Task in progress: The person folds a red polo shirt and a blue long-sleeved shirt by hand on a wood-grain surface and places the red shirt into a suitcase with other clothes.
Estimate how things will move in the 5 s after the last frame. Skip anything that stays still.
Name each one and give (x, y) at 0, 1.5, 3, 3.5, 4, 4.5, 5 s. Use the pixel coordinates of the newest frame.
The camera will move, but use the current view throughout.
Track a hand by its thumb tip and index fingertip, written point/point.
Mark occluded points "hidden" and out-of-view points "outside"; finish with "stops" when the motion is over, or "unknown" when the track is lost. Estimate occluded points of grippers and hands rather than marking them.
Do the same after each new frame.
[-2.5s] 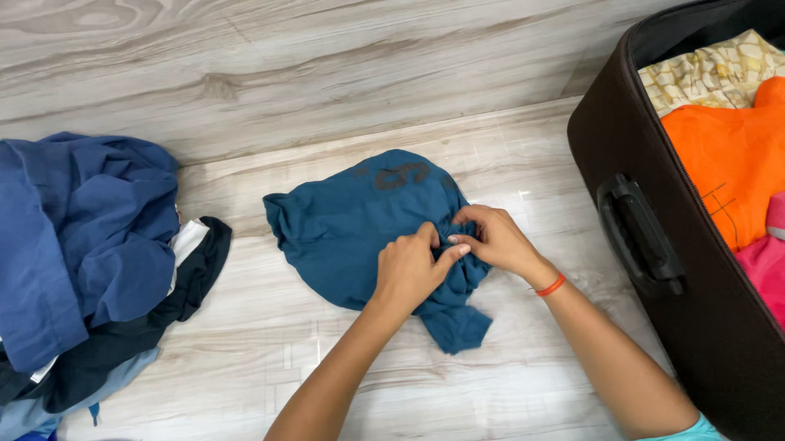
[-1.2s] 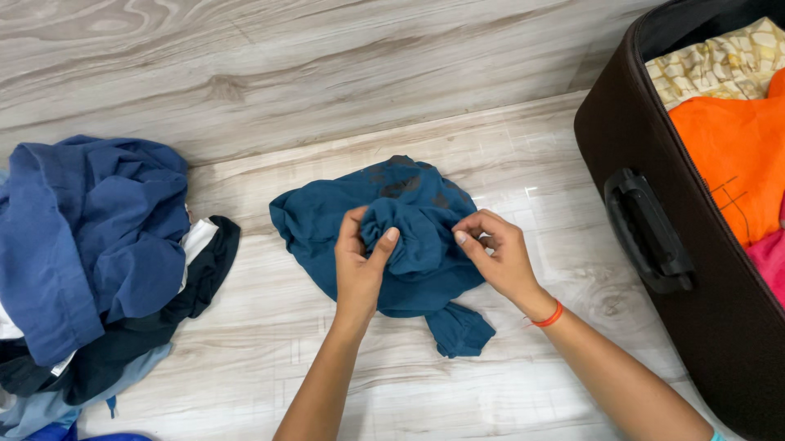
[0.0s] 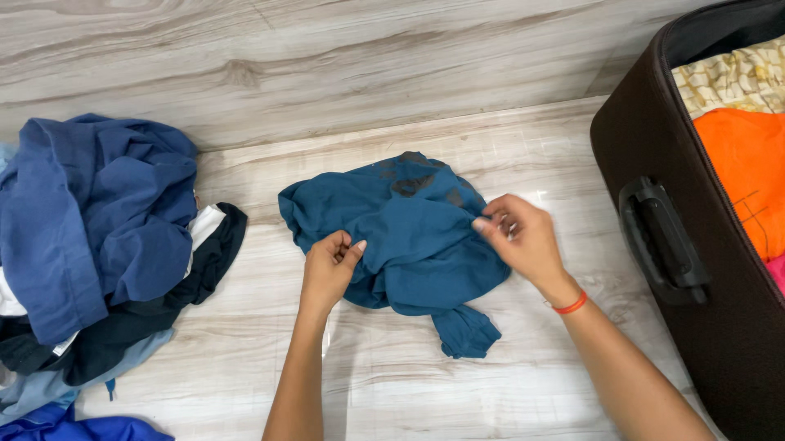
teal blue long-sleeved shirt: (392, 239) (404, 231) (403, 238) (408, 227) (403, 237) (376, 250) (385, 250)
left hand: (365, 241)/(355, 255) (428, 261)/(423, 262) (389, 259)/(387, 246) (167, 247)/(170, 245) (397, 275)/(367, 249) (259, 222)/(267, 228) (396, 264)/(374, 250)
right hand: (482, 223)/(488, 214) (476, 276)/(468, 275) (490, 248)/(488, 209) (541, 209)/(529, 199) (454, 202)/(412, 165) (435, 285)/(424, 254) (433, 300)/(432, 297)

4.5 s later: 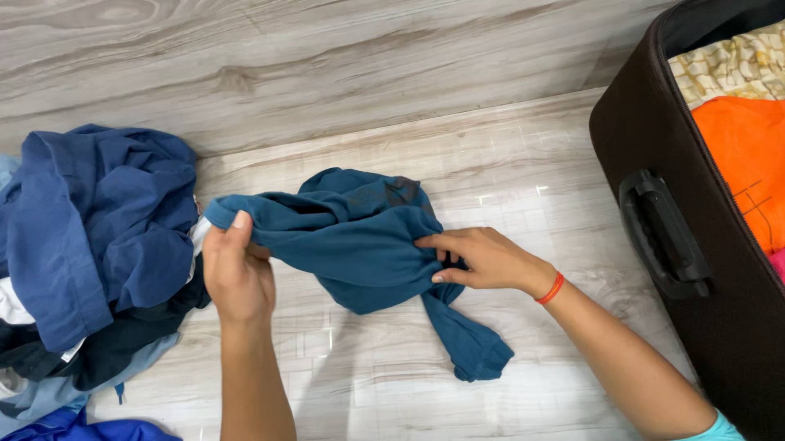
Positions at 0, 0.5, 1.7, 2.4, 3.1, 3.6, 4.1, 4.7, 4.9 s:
teal blue long-sleeved shirt: (374, 249) (383, 248) (396, 255) (392, 247) (406, 257) (409, 258) (409, 258) (415, 257) (417, 254)
left hand: (255, 225)/(263, 230) (395, 262)/(373, 248) (369, 274)/(352, 274) (425, 273)/(406, 269) (381, 248)/(390, 244) (398, 252)/(387, 245) (371, 235)/(381, 249) (400, 248)/(411, 252) (413, 252)/(413, 250)
right hand: (435, 282)/(423, 251) (433, 298)/(431, 295) (493, 246)/(481, 218) (430, 228)/(418, 230) (431, 236)/(439, 204) (459, 205)/(443, 216) (444, 224)/(446, 234) (436, 252)/(440, 245) (462, 219)/(436, 230)

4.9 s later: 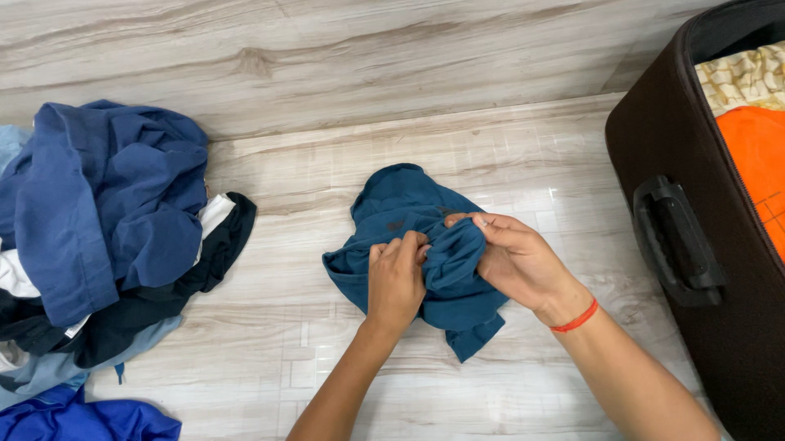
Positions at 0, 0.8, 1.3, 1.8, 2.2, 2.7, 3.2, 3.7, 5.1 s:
teal blue long-sleeved shirt: (432, 247) (429, 235) (425, 248) (419, 242) (417, 240) (422, 236) (425, 229) (427, 239) (421, 243)
left hand: (426, 245)/(427, 243) (437, 262)/(434, 266) (396, 268)/(386, 271) (431, 297)/(427, 296) (460, 289)/(441, 269) (443, 270)/(444, 260) (449, 277)/(446, 266) (432, 283)/(428, 281) (446, 279)/(445, 277)
right hand: (481, 215)/(454, 224) (462, 263)/(443, 238) (487, 245)/(469, 234) (456, 284)/(463, 261) (467, 270)/(473, 266) (492, 238)/(483, 242) (482, 271)/(480, 279) (473, 256)/(468, 250) (479, 301)/(475, 310)

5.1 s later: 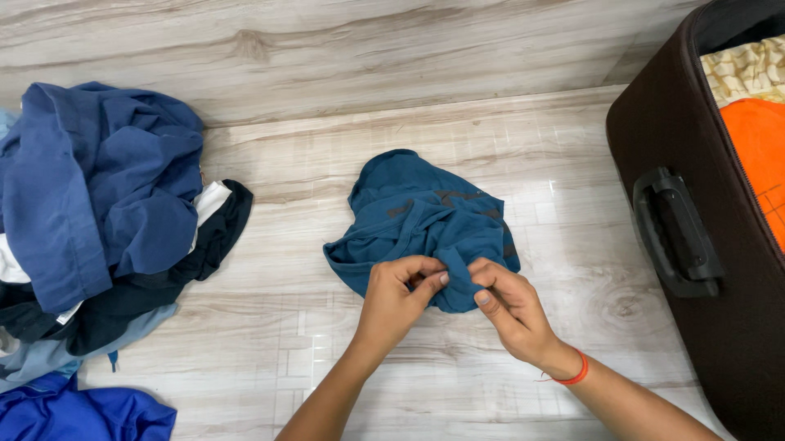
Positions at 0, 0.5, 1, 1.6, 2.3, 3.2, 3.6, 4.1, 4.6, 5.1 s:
left hand: (446, 270)/(445, 268) (442, 266)/(442, 273) (453, 282)/(454, 274) (440, 279)/(445, 271) (420, 298)/(414, 297) (450, 309)/(451, 327) (451, 288)/(441, 286) (442, 274)/(443, 271) (444, 266)/(445, 257) (448, 274)/(442, 272)
right hand: (479, 292)/(474, 301) (476, 278)/(479, 256) (487, 253)/(491, 248) (468, 269)/(464, 265) (488, 248)/(479, 246) (473, 269)/(476, 273) (474, 264)/(473, 266) (462, 276)/(477, 264) (483, 261)/(468, 264) (477, 262)/(463, 246)

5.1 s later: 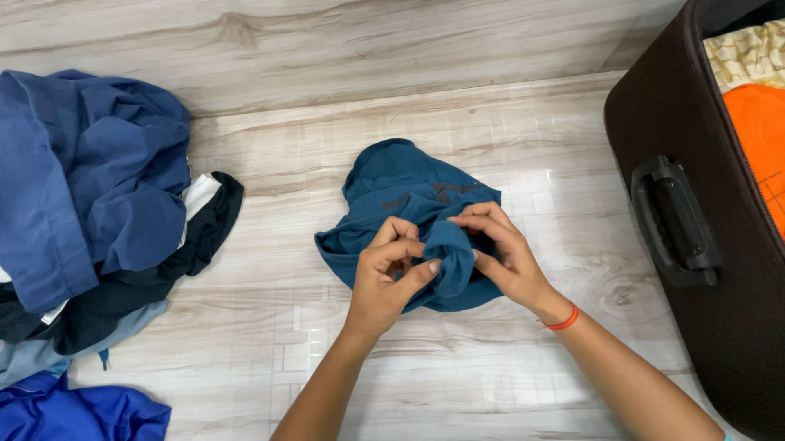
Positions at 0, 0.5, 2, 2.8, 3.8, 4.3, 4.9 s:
teal blue long-sleeved shirt: (421, 220) (426, 235) (439, 234) (451, 230) (455, 209) (551, 191) (463, 248)
left hand: (441, 267)/(436, 265) (374, 244)/(371, 253) (350, 231)/(341, 225) (392, 230)/(398, 208) (261, 199)/(270, 201) (409, 267)/(417, 253) (340, 272)/(312, 243)
right hand: (471, 254)/(457, 239) (521, 195)/(518, 199) (667, 177)/(711, 135) (544, 187)/(541, 180) (698, 90)/(696, 100) outside (454, 94)/(438, 56)

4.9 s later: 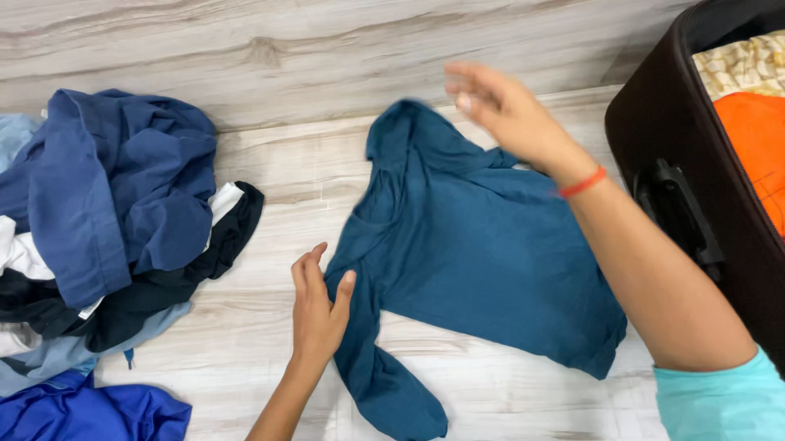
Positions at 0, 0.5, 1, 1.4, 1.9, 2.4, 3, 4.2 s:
teal blue long-sleeved shirt: (472, 251) (464, 271) (481, 279) (481, 260) (457, 237) (438, 234) (440, 240) (435, 240)
left hand: (355, 272)/(329, 245) (302, 432)/(319, 349) (478, 204)/(469, 176) (456, 81)/(450, 61) (394, 190)/(379, 153) (474, 322)/(479, 264) (407, 325)/(399, 268) (274, 284)/(275, 266)
right hand: (463, 105)/(448, 72) (516, 372)/(504, 316) (590, 225)/(583, 199) (609, 191)/(611, 183) (532, 211)/(541, 182) (530, 178)/(539, 183) (539, 212)/(542, 194) (608, 303)/(601, 304)

